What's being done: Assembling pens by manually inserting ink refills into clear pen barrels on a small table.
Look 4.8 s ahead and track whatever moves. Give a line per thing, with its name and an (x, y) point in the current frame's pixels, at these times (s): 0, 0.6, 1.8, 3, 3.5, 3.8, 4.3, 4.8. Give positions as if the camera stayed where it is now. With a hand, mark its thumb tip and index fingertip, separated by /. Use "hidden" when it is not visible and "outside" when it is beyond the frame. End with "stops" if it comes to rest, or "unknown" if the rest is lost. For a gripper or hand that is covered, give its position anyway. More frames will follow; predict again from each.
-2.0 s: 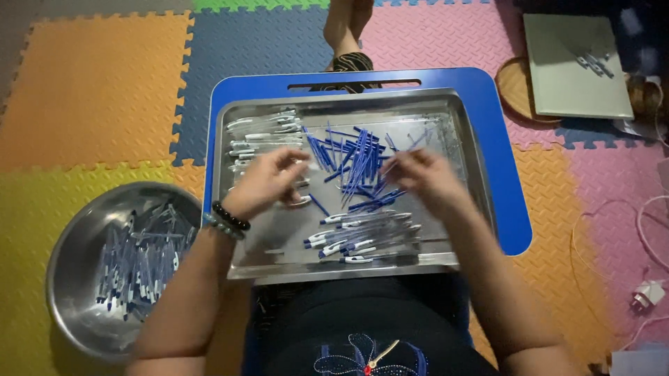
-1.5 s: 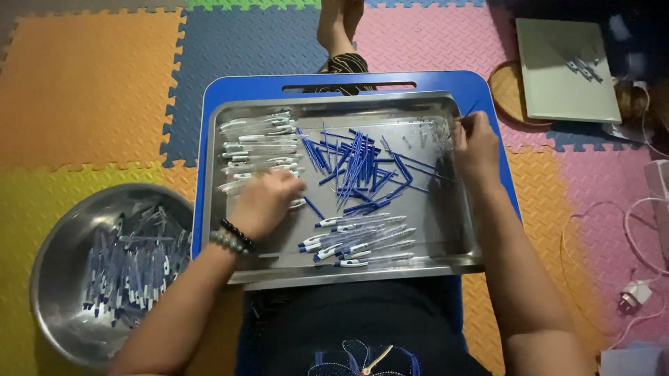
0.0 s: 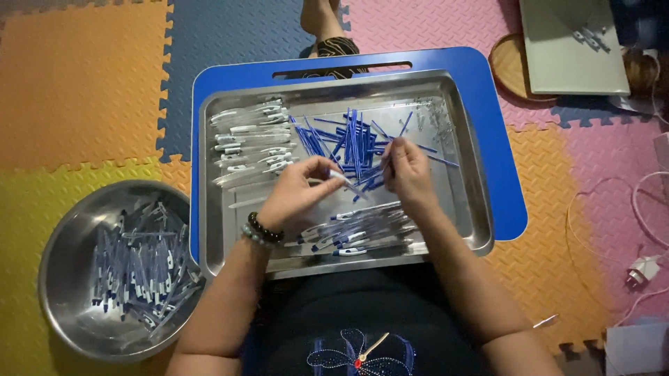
thin blue ink refill: (403, 128) (379, 168) (374, 190) hidden hidden hidden hidden hidden
clear pen barrel with white clip: (350, 186) (346, 190) (345, 195) (348, 223) (340, 214) (340, 214) (340, 202) (323, 208)
left hand: (342, 181)/(340, 172) (336, 167)/(343, 154) (339, 171)/(339, 158) (358, 198)/(361, 184) (344, 182)/(350, 174) (347, 182)/(351, 177) (347, 179)/(347, 178) (342, 176)/(344, 176)
right hand: (401, 139)/(385, 158) (351, 181)/(358, 171) (343, 187)/(345, 175) (383, 150)/(376, 156) (363, 165)/(358, 168) (357, 178)/(353, 184) (352, 179)/(349, 184) (372, 158)/(361, 166)

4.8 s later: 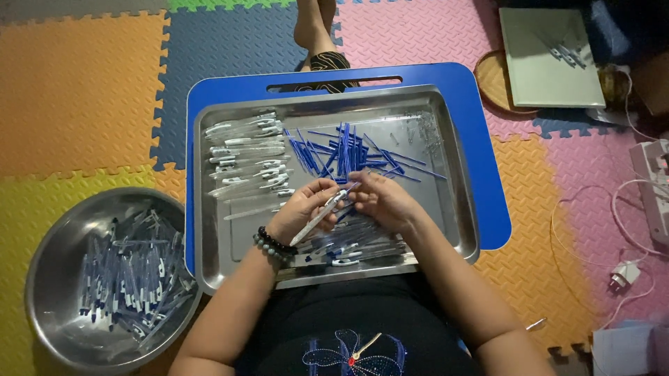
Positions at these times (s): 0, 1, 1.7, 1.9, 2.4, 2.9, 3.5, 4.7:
clear pen barrel with white clip: (317, 218) (270, 205) (251, 223) stops
thin blue ink refill: (352, 187) (453, 126) (460, 122) (466, 122) (409, 141) (414, 138) (367, 177) (368, 184)
clear pen barrel with white clip: hidden hidden hidden (357, 213) (355, 211) (357, 196) (334, 197) (336, 196)
left hand: (335, 188)/(336, 187) (281, 210)/(289, 201) (321, 232)/(318, 232) (329, 222)/(332, 207) (334, 216)/(335, 209) (346, 190)/(348, 174) (326, 166)/(326, 164) (334, 175)/(329, 169)
right hand: (363, 170)/(353, 177) (453, 119)/(447, 123) (462, 118)/(451, 119) (473, 117)/(457, 121) (386, 149)/(386, 146) (400, 143)/(394, 150) (338, 189)/(341, 181) (339, 195)/(344, 186)

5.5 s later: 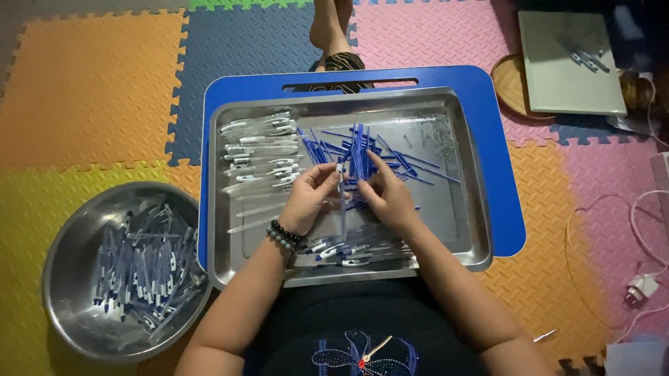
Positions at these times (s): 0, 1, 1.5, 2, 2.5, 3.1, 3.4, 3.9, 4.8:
clear pen barrel with white clip: (342, 196) (343, 220) (337, 210) (329, 210) (330, 195) (267, 180) (273, 190) (268, 197) (268, 197)
thin blue ink refill: hidden hidden hidden (360, 181) (358, 183) (411, 146) (440, 128) (414, 143) (375, 169)
clear pen barrel with white clip: hidden hidden hidden hidden hidden hidden hidden (347, 242) (344, 195)
left hand: (340, 171)/(341, 167) (352, 190)/(356, 174) (346, 184)/(351, 180) (343, 187)/(347, 185) (340, 181)/(343, 184) (272, 153)/(272, 153) (246, 183)/(246, 184) (327, 258)/(322, 244) (341, 167)/(338, 170)
right hand: (362, 185)/(368, 154) (379, 160)/(383, 151) (358, 182)/(351, 184) (373, 166)/(365, 167) (371, 170)/(366, 174) (431, 131)/(427, 134) (456, 115)/(452, 118) (429, 126)/(423, 131) (352, 184)/(357, 177)

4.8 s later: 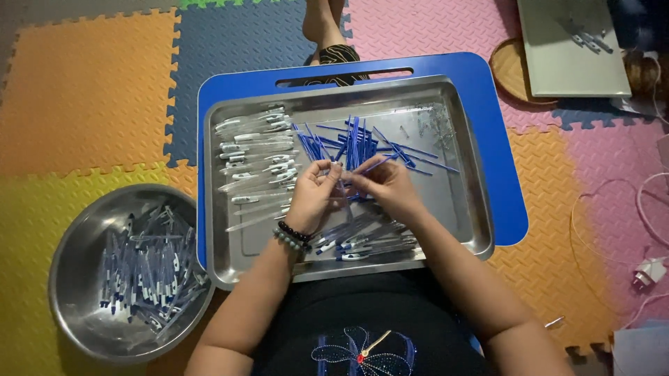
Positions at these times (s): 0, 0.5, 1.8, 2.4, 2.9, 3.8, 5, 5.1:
thin blue ink refill: (372, 166) (375, 167) (374, 188) hidden hidden hidden hidden hidden
clear pen barrel with white clip: (343, 193) (345, 198) (345, 194) (352, 218) (347, 218) (333, 219) (270, 193) hidden
thin blue ink refill: hidden hidden hidden hidden hidden (366, 178) (458, 120) (460, 118)
blue pen plunger: hidden hidden hidden (359, 179) (403, 151) hidden hidden hidden
left hand: (339, 165)/(336, 168) (340, 169)/(339, 164) (344, 166)/(341, 163) (360, 187)/(358, 184) (357, 202)/(361, 190) (352, 193)/(353, 185) (284, 201)/(286, 186) (298, 206)/(301, 196)
right hand: (350, 182)/(355, 175) (353, 178)/(356, 173) (343, 185)/(345, 175) (359, 172)/(360, 177) (418, 136)/(410, 137) (376, 157)/(371, 161) (463, 114)/(462, 116) (466, 114)/(464, 118)

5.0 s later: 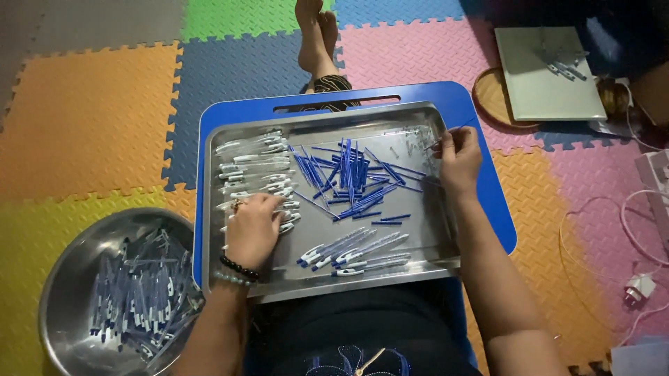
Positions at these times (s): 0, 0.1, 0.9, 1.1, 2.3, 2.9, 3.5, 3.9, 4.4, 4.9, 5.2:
thin blue ink refill: (444, 138) (446, 136) (392, 155) (399, 145) (385, 172) (367, 199) (367, 203) (364, 221) hidden hidden hidden
clear pen barrel with white clip: (330, 247) (330, 247) (342, 238) (339, 240) (333, 204) (335, 214) (336, 215) (339, 215) (340, 215) (350, 236) (350, 237)
left hand: (281, 216)/(282, 202) (294, 221)/(297, 211) (322, 248)/(321, 240) (320, 251)/(319, 243) (330, 185)/(331, 179) (329, 195)/(335, 188) (334, 200)/(336, 194) (336, 200)/(339, 194) (333, 196)/(339, 189) (357, 213)/(360, 206) (356, 216)/(360, 209)
right hand: (449, 132)/(448, 134) (452, 132)/(450, 136) (399, 160)/(395, 154) (408, 155)/(405, 144) (364, 184)/(366, 177) (338, 212)/(342, 203) (338, 212)/(344, 203) (337, 214)/(339, 213) (363, 193)/(365, 174) (355, 197)/(356, 203) (357, 196)/(357, 204)

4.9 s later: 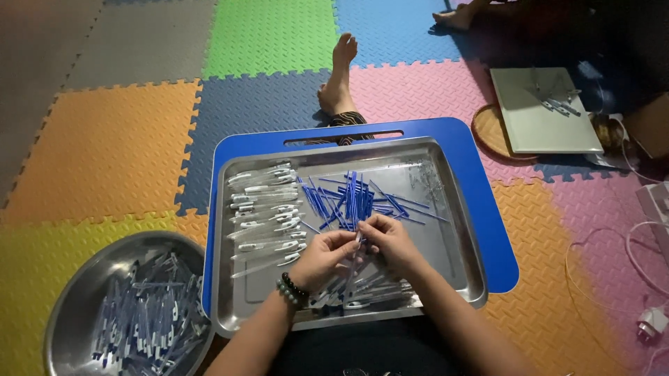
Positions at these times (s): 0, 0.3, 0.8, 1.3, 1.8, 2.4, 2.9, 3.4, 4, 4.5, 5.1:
clear pen barrel with white clip: (353, 265) (354, 267) (324, 234) (328, 240) (334, 241) (335, 243) (338, 242) (340, 244) (340, 244) (345, 254) (345, 270)
thin blue ink refill: hidden hidden hidden hidden (350, 226) (361, 225) (371, 225) (371, 233) (367, 243) hidden hidden
blue pen plunger: hidden hidden hidden hidden hidden hidden hidden hidden hidden (347, 218) (395, 193)
left hand: (361, 243)/(363, 236) (360, 245)/(363, 238) (313, 212)/(318, 206) (319, 218)/(321, 209) (328, 222)/(330, 213) (329, 225)/(331, 216) (331, 224)/(334, 215) (335, 226)/(336, 217) (335, 225)/(334, 217) (345, 234)/(346, 225) (351, 248)/(357, 229)
right hand: (358, 227)/(360, 233) (360, 226)/(360, 234) (378, 222)/(379, 219) (353, 232)/(362, 230) (360, 231)/(362, 228) (368, 216)/(368, 212) (342, 236)/(350, 230) (341, 239)/(349, 233) (337, 238)/(340, 235) (346, 215)/(349, 218) (408, 180)/(400, 182)

